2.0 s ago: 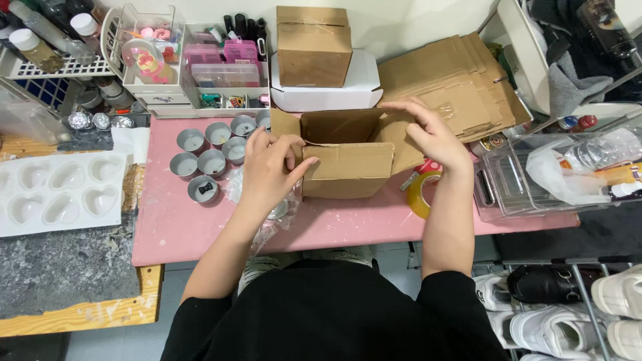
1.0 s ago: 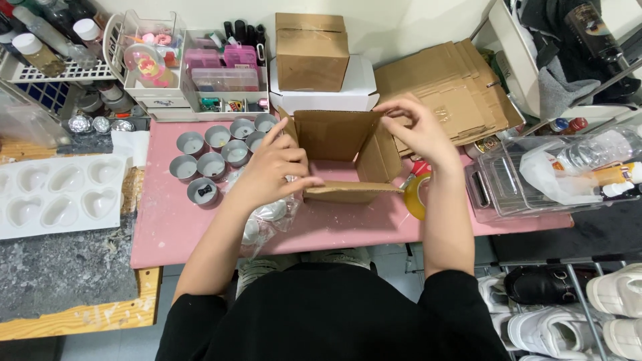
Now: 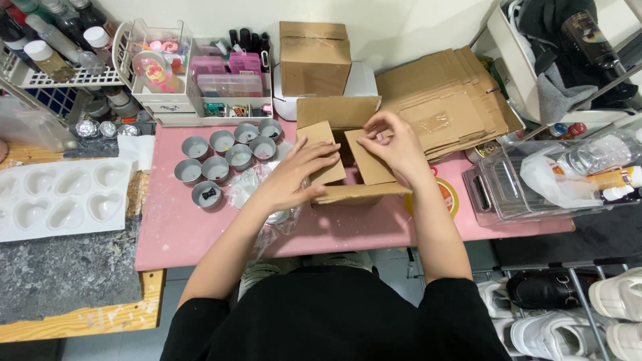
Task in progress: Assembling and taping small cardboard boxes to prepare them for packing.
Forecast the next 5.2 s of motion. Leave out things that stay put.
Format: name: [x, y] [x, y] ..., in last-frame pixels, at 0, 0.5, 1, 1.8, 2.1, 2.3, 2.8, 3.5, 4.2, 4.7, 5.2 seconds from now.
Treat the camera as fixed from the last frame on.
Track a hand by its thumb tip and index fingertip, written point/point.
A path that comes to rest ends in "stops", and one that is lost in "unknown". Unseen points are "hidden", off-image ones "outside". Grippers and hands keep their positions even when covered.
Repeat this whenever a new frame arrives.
small brown cardboard box: [347, 158] [348, 169] [344, 169] [353, 167] [353, 167] [348, 162] [349, 148] [348, 141] stops
yellowish packing tape roll: [437, 200] [437, 200] [437, 200] [446, 194] [444, 199] [441, 201] [441, 203] [407, 198] [365, 199] [349, 195] [337, 212]
left hand: [327, 195]/[336, 158] [324, 173]/[317, 152] [324, 167]/[323, 140] [348, 172]/[358, 150] [353, 174]/[354, 151] [350, 161]/[351, 142] [354, 144]/[353, 126] [378, 182]/[383, 162] [352, 208]/[361, 191] [344, 214]/[352, 189] [339, 217]/[349, 205]
right hand: [361, 142]/[369, 128] [376, 142]/[372, 132] [372, 164]/[363, 153] [419, 206]/[427, 189] [411, 192]/[419, 183] [409, 193]/[414, 190] [407, 219]/[427, 204] [402, 218]/[404, 207] [365, 224]/[367, 211] [357, 223]/[360, 209] [368, 211]/[352, 210]

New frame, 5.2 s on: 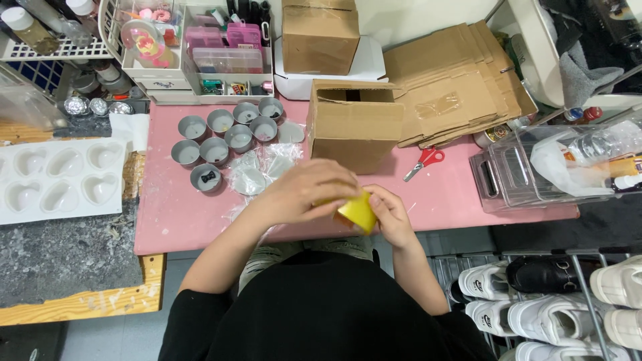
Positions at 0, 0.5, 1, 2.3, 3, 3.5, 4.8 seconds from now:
yellowish packing tape roll: [355, 210] [344, 212] [342, 211] [343, 196] [335, 197] [340, 201] [334, 194]
left hand: [346, 204]/[357, 193] [334, 213]/[342, 203] [331, 218]/[325, 207] [324, 184]/[318, 182] [331, 174]/[324, 168] [345, 176]/[343, 165] [344, 163]/[342, 158]
right hand: [374, 197]/[357, 196] [361, 186]/[345, 194] [356, 185]/[342, 195] [356, 199]/[349, 191] [342, 220]/[345, 213] [354, 186]/[353, 180] [326, 219]/[329, 207]

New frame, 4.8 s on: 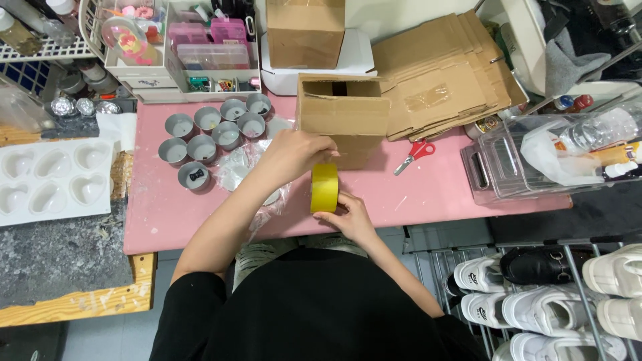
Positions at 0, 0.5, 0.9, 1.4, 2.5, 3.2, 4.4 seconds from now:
red-handled scissors: [414, 155] [414, 155] [412, 160] [416, 157] [368, 177] [363, 169] [392, 180]
strip of clear tape: hidden hidden hidden hidden hidden [319, 150] [316, 173]
left hand: [332, 157]/[330, 152] [331, 159]/[332, 155] [336, 157]/[331, 153] [334, 155]/[331, 150] [337, 154]/[330, 149] [330, 141]/[327, 135] [304, 166]/[320, 181]
right hand: [318, 214]/[320, 202] [343, 208]/[342, 186] [426, 160]/[423, 153] [430, 164]/[435, 159] [389, 201]/[398, 169] [385, 178]/[392, 166] [339, 179]/[338, 160]

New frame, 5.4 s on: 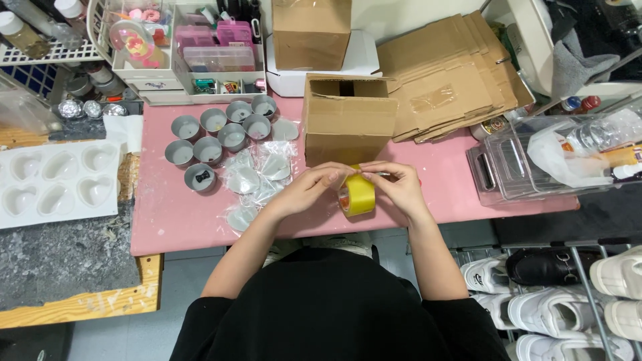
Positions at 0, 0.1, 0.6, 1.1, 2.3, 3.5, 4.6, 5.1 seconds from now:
yellowish packing tape roll: [357, 195] [363, 195] [439, 169] [443, 165] stops
strip of clear tape: [336, 183] [343, 184] [335, 181] [328, 182] [374, 119] [355, 95] [344, 100] [343, 99]
left hand: [336, 174]/[351, 172] [344, 180]/[360, 172] [330, 177]/[348, 175] [327, 176]/[347, 175] [341, 112]/[336, 81] [340, 123]/[330, 93] [341, 121]/[331, 89] [339, 124]/[343, 99]
right hand: [367, 176]/[363, 170] [377, 178]/[373, 170] [436, 150]/[435, 145] [405, 156]/[408, 139] [382, 125]/[372, 136] [375, 82]/[360, 93] [351, 108]/[349, 99] [351, 111]/[347, 95]

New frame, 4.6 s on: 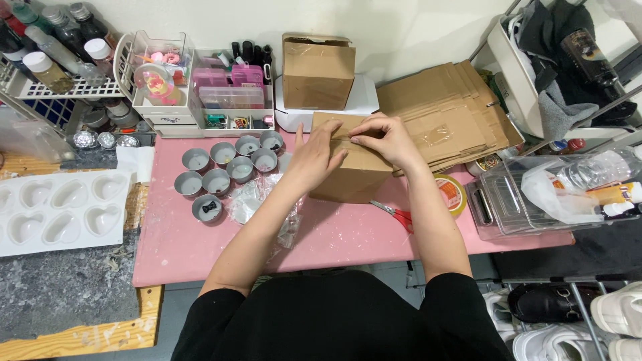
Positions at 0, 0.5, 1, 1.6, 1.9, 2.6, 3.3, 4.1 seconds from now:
left hand: [344, 152]/[336, 124] [343, 155]/[346, 133] [351, 170]/[344, 126] [351, 172]/[345, 132] [352, 173]/[347, 134] [312, 155]/[314, 140] [313, 192]/[300, 152] [324, 203]/[298, 169]
right hand: [355, 141]/[352, 133] [354, 143]/[350, 129] [350, 177]/[346, 144] [344, 180]/[349, 145] [345, 182]/[356, 132] [367, 156]/[401, 127] [401, 191]/[401, 178] [382, 181]/[380, 162]

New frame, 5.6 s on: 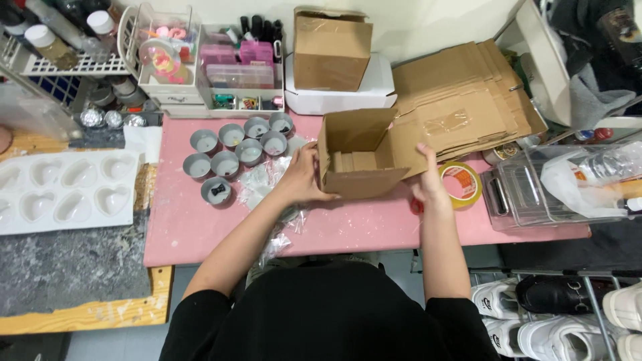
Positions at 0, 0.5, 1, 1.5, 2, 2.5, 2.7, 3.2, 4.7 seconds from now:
small brown cardboard box: [366, 155] [356, 151] [356, 151] [356, 151] [356, 151] [360, 158] [361, 159] [356, 165] [358, 159]
grey lid in clear plastic bag: hidden [272, 187] [272, 187] [265, 189] [267, 197] [387, 141] [394, 151] [401, 162] [353, 169]
left hand: [336, 200]/[318, 151] [283, 217]/[279, 201] [259, 220]/[261, 197] [267, 205]/[268, 193] [255, 194]/[254, 180] [345, 153]/[340, 140] [343, 189]/[333, 130] [337, 206]/[328, 126] [336, 206]/[330, 139]
right hand: [422, 145]/[404, 142] [394, 203]/[397, 201] [282, 206]/[280, 182] [285, 182]/[282, 165] [291, 189]/[290, 174] [391, 134]/[393, 118] [399, 142]/[396, 131] [407, 154]/[405, 143] [368, 170]/[369, 170]

